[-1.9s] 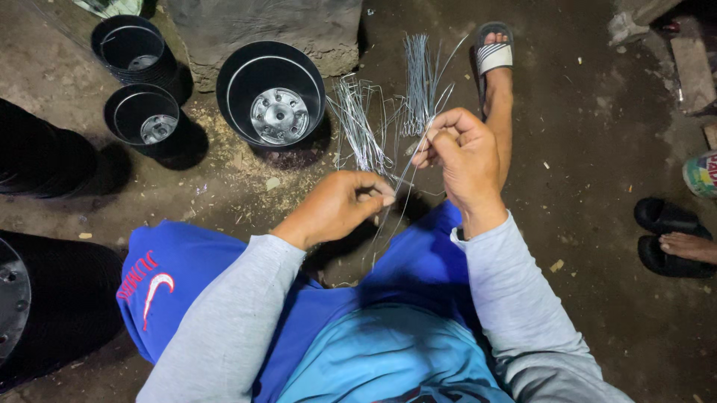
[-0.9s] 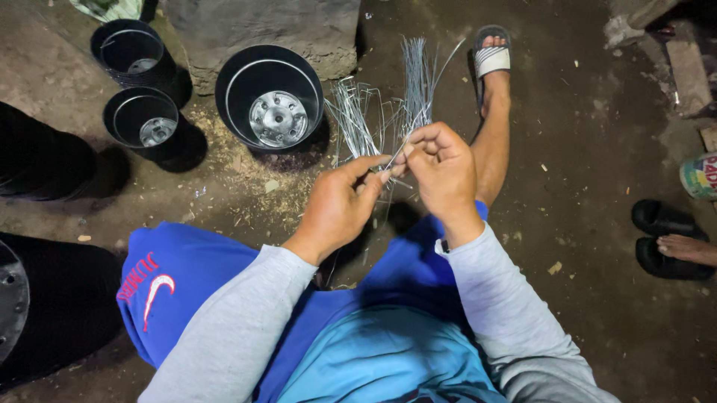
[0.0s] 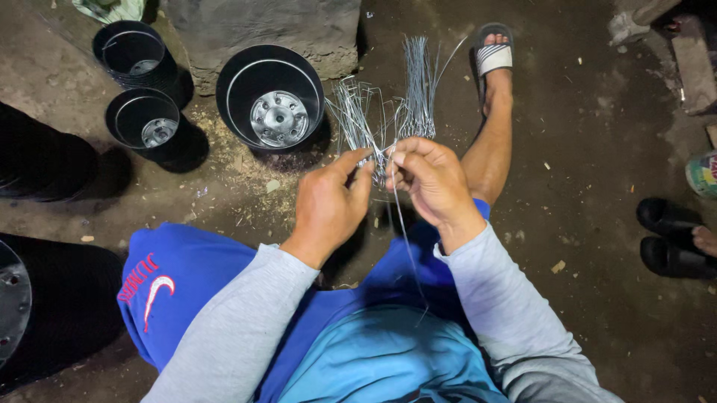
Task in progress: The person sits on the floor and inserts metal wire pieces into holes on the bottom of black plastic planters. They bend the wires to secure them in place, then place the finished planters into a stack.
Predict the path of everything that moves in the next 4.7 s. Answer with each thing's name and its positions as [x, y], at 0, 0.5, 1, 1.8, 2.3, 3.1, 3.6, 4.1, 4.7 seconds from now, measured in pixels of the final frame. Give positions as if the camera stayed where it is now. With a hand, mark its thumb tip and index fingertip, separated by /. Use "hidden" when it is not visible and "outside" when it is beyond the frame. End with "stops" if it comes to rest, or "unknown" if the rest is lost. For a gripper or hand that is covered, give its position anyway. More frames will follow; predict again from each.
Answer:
bent metal wire hanger: [394, 188] [391, 176] [328, 126] [327, 184] [337, 131] [358, 197] [475, 98] [464, 113] [499, 26]
black plastic planter: [271, 98] [271, 98] [271, 98] [271, 98] [271, 98] [271, 98] [271, 98] [267, 99] [285, 95]
left hand: [369, 169]/[369, 154] [372, 165]/[378, 151] [330, 116]/[340, 113] [316, 105]/[321, 106] [339, 134]/[341, 139] [343, 128]/[352, 114] [293, 122]/[279, 112] [287, 139]/[285, 142] [300, 99]/[300, 90]
right hand: [400, 154]/[395, 153] [387, 163]/[385, 156] [389, 144]/[390, 130] [358, 268]/[355, 268] [433, 175]/[448, 145] [368, 267]/[360, 266] [406, 219]/[399, 213] [412, 219]/[405, 207] [401, 162]/[402, 140]

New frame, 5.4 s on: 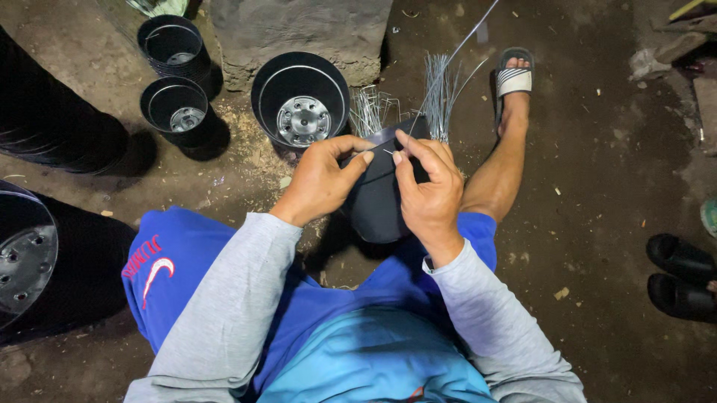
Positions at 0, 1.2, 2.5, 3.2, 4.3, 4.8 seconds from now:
bent metal wire hanger: [465, 39] [476, 55] [467, 182] [429, 175] [441, 154] [460, 149]
black plastic planter: [383, 185] [385, 204] [410, 204] [412, 224] stops
left hand: [370, 158]/[375, 153] [402, 195]/[396, 186] [410, 231]/[409, 228] [418, 236]/[415, 231] [427, 221]/[421, 221] [429, 226]/[426, 221]
right hand: [398, 154]/[399, 133] [408, 192]/[408, 177] [418, 232]/[424, 229] [424, 244]/[427, 231] [432, 242]/[430, 242] [421, 239]/[428, 236]

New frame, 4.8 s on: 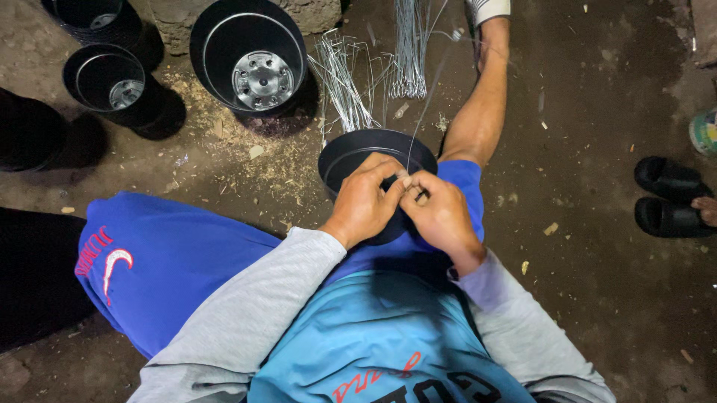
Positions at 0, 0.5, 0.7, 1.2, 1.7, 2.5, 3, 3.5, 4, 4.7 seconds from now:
bent metal wire hanger: [432, 90] [456, 80] [448, 76] [391, 101] [381, 35] [380, 32] [347, 53] [338, 68] [339, 70] [350, 72]
black plastic planter: [378, 179] [379, 179] [378, 182] [378, 198] [358, 182] [374, 193] [392, 205] [394, 200] [392, 202] [374, 200]
left hand: [406, 180]/[403, 174] [405, 183]/[402, 178] [404, 183]/[400, 179] [386, 159]/[384, 161] [346, 121]/[346, 125] [345, 126]/[332, 109] [379, 169]/[381, 166] [380, 162]/[384, 162] [379, 164]/[384, 166] [381, 175]/[382, 169]
right hand: [401, 194]/[408, 190] [402, 210]/[400, 206] [400, 212]/[399, 208] [484, 140]/[512, 120] [485, 128]/[488, 127] [422, 131]/[421, 136] [433, 123]/[434, 119] [415, 153]/[410, 152] [413, 157]/[409, 156] [397, 175]/[399, 166]

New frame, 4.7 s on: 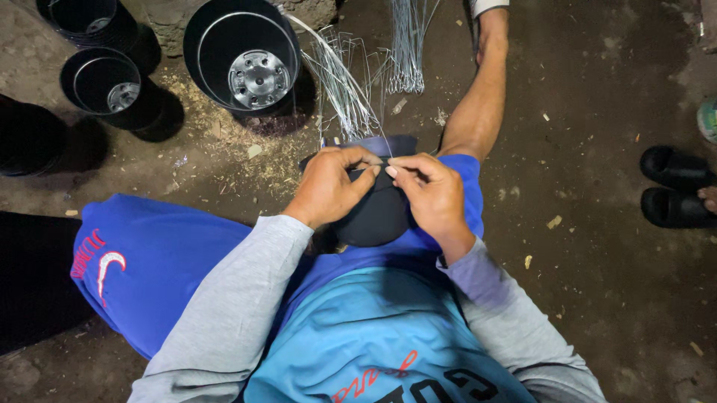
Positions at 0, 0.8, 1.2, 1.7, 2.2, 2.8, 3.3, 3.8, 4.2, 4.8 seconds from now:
bent metal wire hanger: [342, 67] [371, 110] [370, 114] [357, 111] [376, 103] [365, 116] [371, 111] [366, 105] [378, 124] [316, 128]
black plastic planter: [370, 196] [369, 155] [364, 180] [361, 166] [372, 180] [367, 176] [367, 182] [368, 187] [370, 183] [336, 181]
left hand: [376, 171]/[376, 165] [372, 188]/[379, 178] [377, 187]/[384, 185] [379, 193]/[381, 192] [387, 188]/[376, 172] [389, 168]/[387, 172] [396, 172]/[392, 170] [394, 172]/[390, 171] [338, 123]/[321, 117] [310, 106]/[309, 96]
right hand: [392, 170]/[394, 161] [389, 184]/[398, 180] [388, 196]/[391, 187] [388, 196]/[392, 190] [398, 182]/[395, 178] [401, 185]/[401, 183] [393, 184]/[405, 181] [399, 199]/[395, 191] [397, 202]/[396, 202] [380, 203]/[379, 204]

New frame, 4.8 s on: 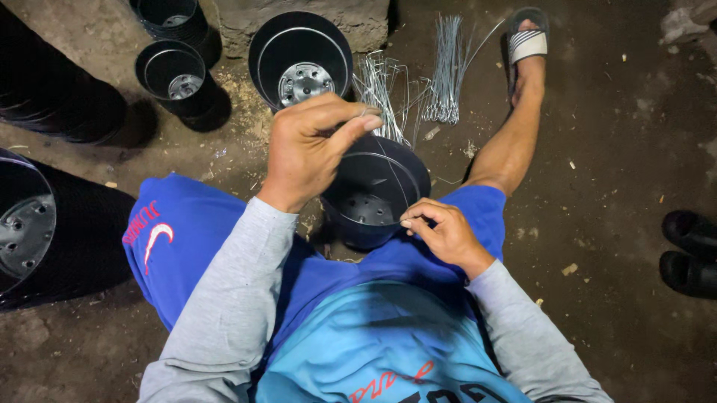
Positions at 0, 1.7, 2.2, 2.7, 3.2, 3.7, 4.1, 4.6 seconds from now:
bent metal wire hanger: [379, 140] outside outside hidden hidden hidden hidden hidden
black plastic planter: [375, 193] outside outside [14, 236] stops
bent metal wire hanger: hidden hidden hidden hidden hidden [419, 111] [421, 111] [421, 94]
right hand: [407, 221]/[406, 222] [79, 154]/[37, 133] [75, 245]/[47, 235] [57, 296]/[46, 265] [314, 176]/[314, 176] [425, 133]/[424, 132] [403, 144]/[414, 138] [422, 119]/[425, 112]

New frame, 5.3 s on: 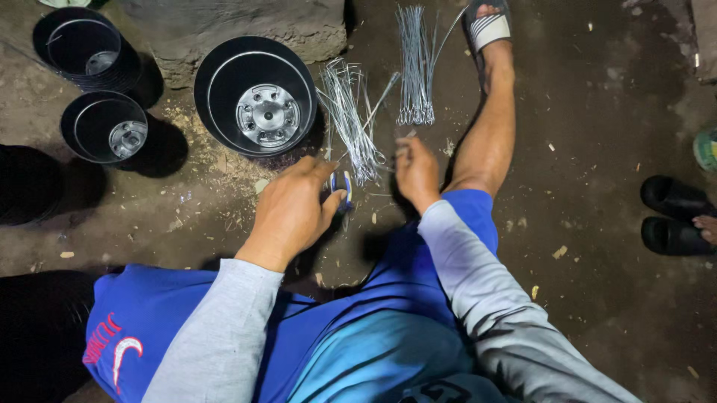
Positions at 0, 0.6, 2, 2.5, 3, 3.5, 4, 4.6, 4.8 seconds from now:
bent metal wire hanger: [384, 98] [366, 102] [386, 208] [382, 187] [380, 191] [376, 193] [348, 179] [371, 159] [372, 164]
loose pile of bent wires: [352, 123] [325, 142] [309, 187] stops
left hand: [340, 196]/[334, 165] [327, 193]/[319, 165] [393, 207]/[404, 195] [379, 191]/[384, 185] [377, 195]/[380, 190] [369, 195]/[368, 192] [336, 157]/[338, 156] [364, 189]/[364, 182] [366, 186]/[369, 186]
right hand: [402, 144]/[397, 134] [394, 154]/[387, 152] [409, 185]/[406, 139] [396, 176]/[389, 173] [393, 179]/[392, 180] [390, 179]/[391, 180] [363, 211]/[359, 211] [389, 183]/[377, 182] [385, 175]/[376, 173]

